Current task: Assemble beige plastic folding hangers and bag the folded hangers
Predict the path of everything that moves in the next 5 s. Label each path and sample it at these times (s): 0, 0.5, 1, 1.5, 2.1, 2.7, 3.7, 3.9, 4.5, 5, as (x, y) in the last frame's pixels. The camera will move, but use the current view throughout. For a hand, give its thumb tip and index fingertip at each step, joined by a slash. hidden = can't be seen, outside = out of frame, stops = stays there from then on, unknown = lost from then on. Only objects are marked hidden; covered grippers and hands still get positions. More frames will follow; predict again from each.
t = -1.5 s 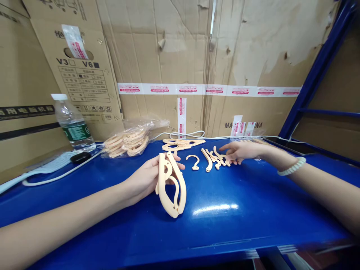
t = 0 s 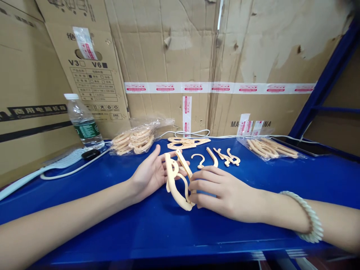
beige folding hanger: (178, 181) (182, 179) (178, 175) (179, 175) (179, 174) (179, 173) (184, 175) (180, 169) (183, 166) (181, 165)
beige curved hanger arm: hidden (218, 161) (229, 148) (214, 157) (215, 158) (217, 157) stops
left hand: (168, 147)/(183, 152) (187, 168)/(192, 174) (181, 161)/(185, 174) (182, 161)/(187, 172) (181, 161)/(186, 172) (185, 173)/(189, 166) (187, 175)/(188, 169) (183, 169)/(181, 164) (181, 172)/(182, 164) (177, 169)/(180, 159)
right hand: (196, 203)/(191, 203) (198, 187)/(203, 191) (213, 166)/(211, 171) (213, 164)/(203, 168) (216, 163)/(208, 166) (214, 169)/(214, 167) (204, 200)/(201, 197) (205, 198)/(204, 197) (210, 184)/(194, 162) (213, 179)/(199, 153)

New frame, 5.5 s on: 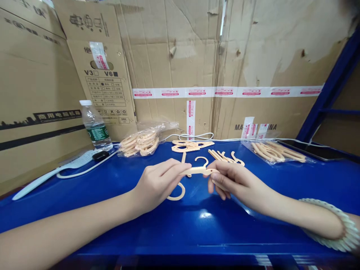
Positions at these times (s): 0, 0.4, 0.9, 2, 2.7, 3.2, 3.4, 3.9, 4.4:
beige folding hanger: (183, 175) (186, 181) (185, 183) (174, 178) (171, 190) (182, 175) (181, 174) (179, 183) (179, 181)
beige hanger clip piece: hidden (225, 198) (221, 190) (233, 157) (228, 160) stops
left hand: (182, 174)/(191, 166) (193, 181)/(193, 175) (196, 185)/(188, 183) (187, 166)/(181, 163) (191, 172)/(183, 174) (186, 172)/(181, 155) (183, 168)/(176, 150) (193, 193)/(198, 186) (191, 190)/(191, 192)
right hand: (209, 173)/(208, 181) (201, 180)/(201, 194) (199, 186)/(213, 203) (242, 155)/(235, 160) (207, 236)/(182, 205) (206, 191)/(200, 186) (208, 185)/(199, 180) (203, 188)/(200, 183) (198, 193)/(196, 185)

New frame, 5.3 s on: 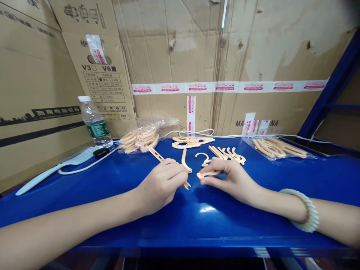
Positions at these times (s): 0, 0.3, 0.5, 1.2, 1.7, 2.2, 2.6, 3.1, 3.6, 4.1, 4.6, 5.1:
beige folding hanger: (168, 164) (174, 159) (177, 162) (182, 159) (184, 158) (186, 157) (186, 158) (186, 158) (186, 158) (185, 160) (184, 160) (181, 164)
beige hanger hook: (206, 175) (207, 162) (206, 162) stops
left hand: (180, 176)/(185, 189) (181, 167)/(183, 169) (180, 167)/(183, 172) (185, 176)/(193, 171) (186, 182)/(198, 175) (186, 181)/(200, 176) (186, 181)/(198, 176) (185, 182)/(196, 178) (185, 182)/(197, 176) (182, 171)/(194, 169) (175, 168)/(187, 173) (168, 172)/(175, 178)
right hand: (199, 181)/(198, 177) (205, 165)/(202, 162) (205, 163)/(203, 161) (205, 165)/(200, 163) (219, 154)/(215, 153) (224, 169)/(221, 168) (220, 168)/(216, 167) (244, 168)/(225, 158) (239, 165)/(227, 162) (221, 173)/(213, 167) (217, 167)/(214, 165) (222, 148)/(220, 149)

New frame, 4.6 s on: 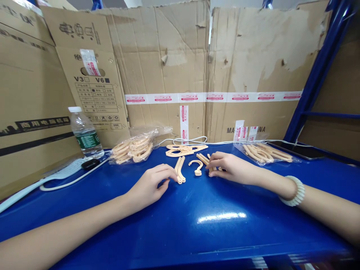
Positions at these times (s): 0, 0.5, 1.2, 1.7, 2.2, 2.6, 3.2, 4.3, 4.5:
beige folding hanger: (181, 147) (181, 147) (179, 147) (173, 143) (179, 141) (176, 140) (175, 143) (217, 133) (217, 134)
left hand: (168, 179)/(179, 184) (160, 183)/(168, 189) (158, 185)/(158, 190) (158, 186)/(156, 189) (158, 186)/(156, 188) (158, 186)/(156, 187) (158, 184)/(157, 187) (179, 154)/(178, 154) (180, 151)/(181, 150)
right hand: (209, 175)/(207, 173) (213, 156)/(212, 157) (181, 148)/(185, 148) (175, 146)/(178, 140) (181, 137)/(182, 137) (180, 135)/(179, 134) (180, 136)/(180, 137) (228, 139)/(227, 138) (229, 140)/(227, 139)

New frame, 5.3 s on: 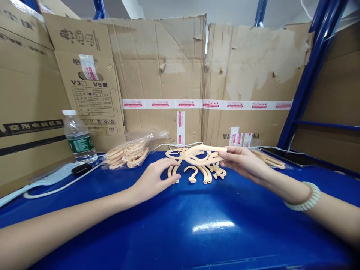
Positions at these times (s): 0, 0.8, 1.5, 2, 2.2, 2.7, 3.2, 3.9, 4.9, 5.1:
beige folding hanger: (202, 155) (183, 175) (186, 201) (176, 221) (176, 222) (172, 211) (174, 200) (178, 199) (183, 185) (183, 185)
beige hanger clip piece: hidden hidden hidden (224, 203) (225, 210) (241, 208) (221, 163) (220, 171) hidden hidden
left hand: (180, 175)/(182, 166) (173, 168)/(172, 172) (190, 187)/(188, 196) (191, 200)/(191, 210) (193, 198)/(190, 211) (191, 188)/(186, 205) (186, 179)/(187, 181) (184, 180)/(190, 170) (188, 179)/(186, 190) (188, 178)/(185, 187)
right hand: (218, 154)/(218, 156) (206, 175)/(210, 179) (203, 190)/(211, 187) (205, 198)/(197, 204) (207, 203)/(197, 205) (214, 193)/(204, 199) (222, 165)/(219, 156) (199, 219)/(184, 214) (203, 196)/(206, 203) (207, 193)/(206, 202)

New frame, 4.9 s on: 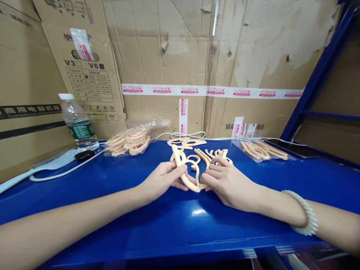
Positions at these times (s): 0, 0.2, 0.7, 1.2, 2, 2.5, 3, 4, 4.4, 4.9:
beige folding hanger: (187, 172) (187, 172) (186, 172) (186, 171) (184, 171) (184, 171) (184, 172) (184, 167) (181, 167) (185, 160)
beige curved hanger arm: (217, 167) (218, 165) (222, 150) (212, 156) (212, 159) (210, 160) (209, 158) (209, 157) (209, 157) hidden
left hand: (192, 166)/(189, 176) (192, 164)/(189, 174) (190, 165)/(186, 176) (190, 164)/(187, 175) (187, 161)/(189, 171) (188, 161)/(190, 170) (188, 162)/(191, 171) (184, 165)/(187, 169) (186, 164)/(182, 169) (182, 165)/(183, 162)
right hand: (207, 183)/(209, 189) (211, 180)/(209, 188) (221, 153)/(216, 150) (216, 160)/(210, 165) (219, 165)/(212, 165) (213, 167)/(205, 166) (210, 169)/(200, 166) (211, 170)/(198, 159) (209, 184)/(191, 162) (211, 159)/(209, 150)

